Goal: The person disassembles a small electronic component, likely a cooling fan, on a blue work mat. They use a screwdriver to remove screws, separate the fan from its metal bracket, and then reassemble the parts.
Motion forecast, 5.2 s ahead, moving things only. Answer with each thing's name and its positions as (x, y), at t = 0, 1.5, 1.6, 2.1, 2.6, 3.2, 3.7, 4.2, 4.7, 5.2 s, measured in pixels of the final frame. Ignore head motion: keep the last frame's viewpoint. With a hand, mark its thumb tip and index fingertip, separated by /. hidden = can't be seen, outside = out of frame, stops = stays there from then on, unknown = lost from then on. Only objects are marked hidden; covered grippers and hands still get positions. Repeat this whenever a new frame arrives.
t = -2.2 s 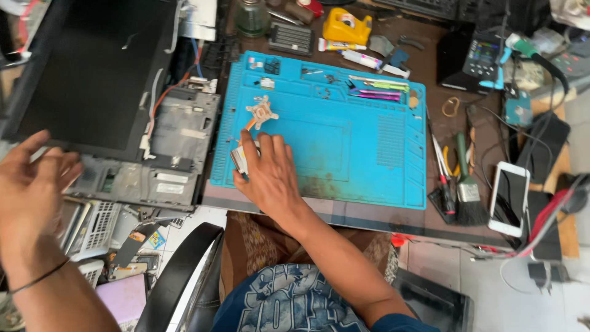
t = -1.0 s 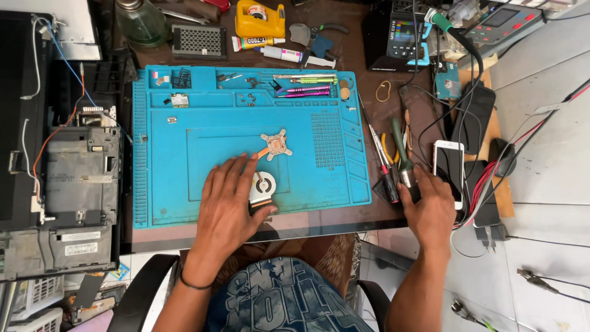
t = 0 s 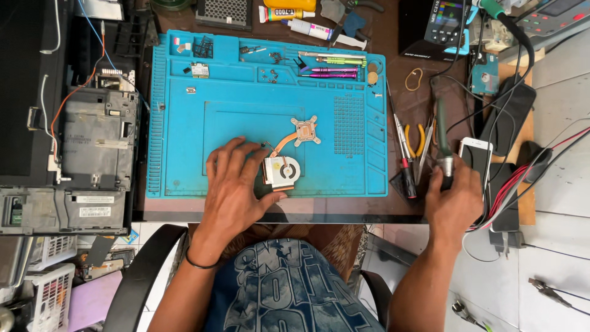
copper cooling fan with heat pipe and bracket: (284, 164) (265, 156) (271, 160) (292, 185) (298, 176) (285, 165) (282, 164) stops
green-handled paintbrush: (444, 159) (428, 160) stops
silver precision screwdriver: (425, 150) hidden hidden hidden hidden hidden (435, 130) (423, 138) (426, 133) (359, 159)
left hand: (286, 196)/(267, 151) (227, 160)/(267, 155) (240, 165)/(273, 163) (255, 172)/(287, 189) (283, 197)/(275, 154) (280, 195)/(272, 141) (275, 193)/(263, 138) (268, 177)/(257, 137) (264, 173)/(256, 141) (275, 190)/(268, 156)
right hand: (439, 170)/(455, 158) (421, 173)/(438, 161) (417, 168)/(427, 154) (340, 170)/(334, 157) (386, 144)/(387, 137) (414, 154)/(412, 155) (449, 144)/(451, 139) (432, 134)/(439, 142) (429, 138)/(427, 133) (359, 154)/(381, 147)

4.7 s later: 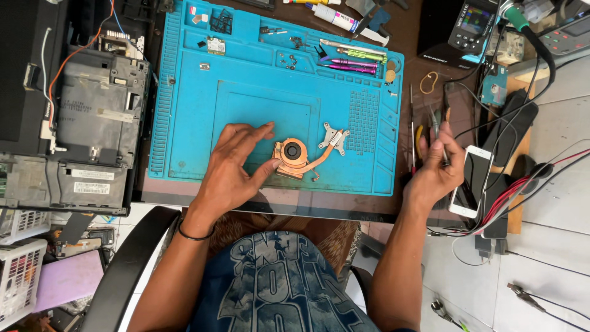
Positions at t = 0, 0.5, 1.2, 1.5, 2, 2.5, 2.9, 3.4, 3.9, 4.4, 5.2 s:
silver precision screwdriver: (439, 136) (377, 156) (320, 147) (319, 146) (319, 146) (320, 147) (323, 147) (324, 145) hidden hidden hidden
left hand: (277, 161)/(273, 127) (285, 180)/(283, 144) (286, 185)/(280, 144) (286, 185)/(280, 144) (286, 184)/(281, 144) (284, 186)/(280, 147) (285, 185)/(282, 143) (287, 185)/(284, 142) (287, 185)/(285, 142) (288, 186)/(282, 147) (295, 133)/(298, 130)
right hand: (441, 141)/(440, 136) (379, 151)/(403, 146) (313, 144)/(321, 136) (313, 143)/(319, 135) (313, 142)/(319, 135) (315, 142)/(322, 136) (317, 142)/(325, 138) (318, 141)/(324, 135) (298, 136)/(300, 125) (291, 143)/(282, 139) (288, 118)/(295, 113)

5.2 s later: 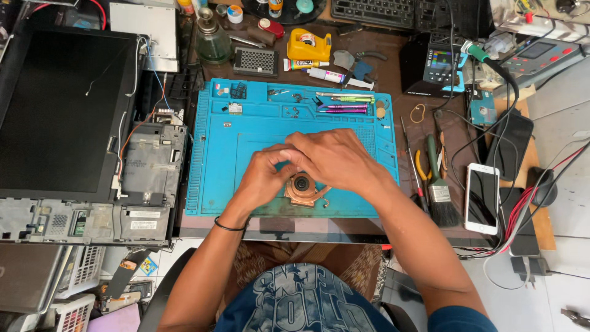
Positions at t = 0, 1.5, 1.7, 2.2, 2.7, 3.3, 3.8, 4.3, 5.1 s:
silver precision screwdriver: hidden (313, 165) (314, 165) (325, 165) (336, 180) (329, 184) stops
left hand: (302, 167)/(304, 164) (298, 190)/(297, 174) (296, 185)/(295, 174) (298, 178)/(295, 176) (292, 164)/(286, 168) (273, 159)/(270, 159) (300, 175)/(296, 175) (293, 171)/(287, 177) (295, 172)/(291, 177)
right hand: (290, 153)/(297, 149) (311, 169)/(310, 154) (317, 171)/(313, 153) (330, 172)/(326, 151) (339, 186)/(335, 165) (330, 184)/(329, 167) (329, 183)/(342, 182) (331, 182)/(329, 173) (329, 186)/(330, 169)

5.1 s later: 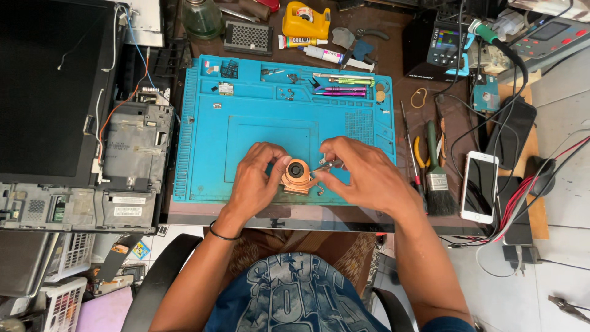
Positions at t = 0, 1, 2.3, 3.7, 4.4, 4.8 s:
silver precision screwdriver: (325, 166) (330, 162) (330, 167) (308, 173) (302, 190) (336, 176)
left hand: (289, 157)/(285, 163) (297, 168)/(292, 168) (300, 173)/(296, 173) (293, 165)/(290, 165) (286, 169)/(292, 170) (307, 138)/(314, 144)
right hand: (324, 173)/(326, 155) (320, 164)/(332, 144) (323, 170)/(329, 155) (314, 173)/(314, 174) (294, 174)/(287, 174) (324, 166)/(316, 143)

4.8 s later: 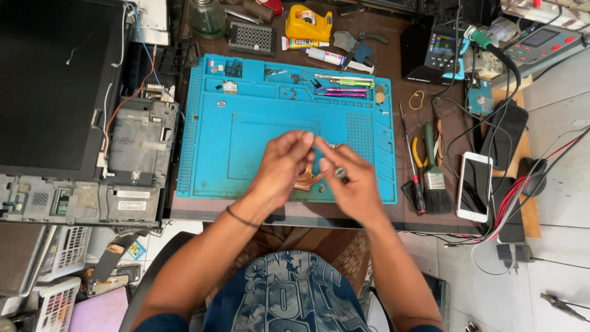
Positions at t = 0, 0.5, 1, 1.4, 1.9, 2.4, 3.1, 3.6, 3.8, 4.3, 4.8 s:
copper cooling fan with heat pipe and bracket: (305, 175) (305, 175) (305, 175) (305, 172) (302, 156) (298, 156) (299, 162) (317, 159) (314, 158) (296, 161) (316, 165)
silver precision screwdriver: (338, 172) hidden hidden hidden (360, 151) stops
left hand: (310, 136)/(316, 142) (308, 108)/(304, 106) (305, 106)/(307, 106) (290, 125)/(295, 122) (299, 161)/(285, 142) (313, 165)/(290, 134) (310, 166)/(283, 137) (313, 195)/(286, 128) (317, 190)/(293, 133) (288, 159)/(281, 142) (301, 156)/(309, 166)
right hand: (326, 162)/(319, 140) (371, 148)/(367, 120) (322, 181)/(319, 163) (322, 181)/(321, 176) (322, 169)/(318, 167) (312, 193)/(303, 195) (327, 192)/(326, 185) (357, 180)/(355, 174) (349, 183)/(345, 178) (367, 182)/(328, 195) (319, 173)/(319, 163)

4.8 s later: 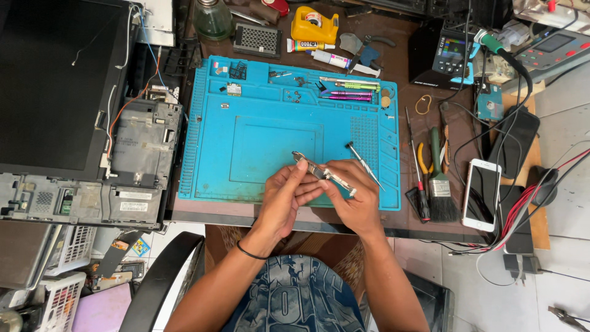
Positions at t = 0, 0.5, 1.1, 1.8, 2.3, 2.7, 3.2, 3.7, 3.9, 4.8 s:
copper cooling fan with heat pipe and bracket: (318, 172) (326, 175) (333, 184) (333, 192) (336, 188) (318, 175) (308, 165) (311, 174) (312, 174) (269, 148)
left hand: (304, 161)/(311, 171) (308, 166)/(311, 168) (329, 185)/(314, 165) (334, 200)/(321, 168) (338, 198)/(320, 170) (312, 170)/(319, 176) (302, 162)/(322, 176) (302, 169)/(308, 170) (303, 170)/(310, 167) (256, 141)/(295, 148)
right hand: (321, 179)/(321, 170) (330, 181)/(328, 171) (336, 195)/(331, 177) (341, 215)/(331, 188) (352, 217)/(344, 185) (333, 191)/(331, 181) (328, 182)/(323, 180) (326, 182)/(319, 179) (325, 182)/(318, 179) (375, 84)/(375, 86)

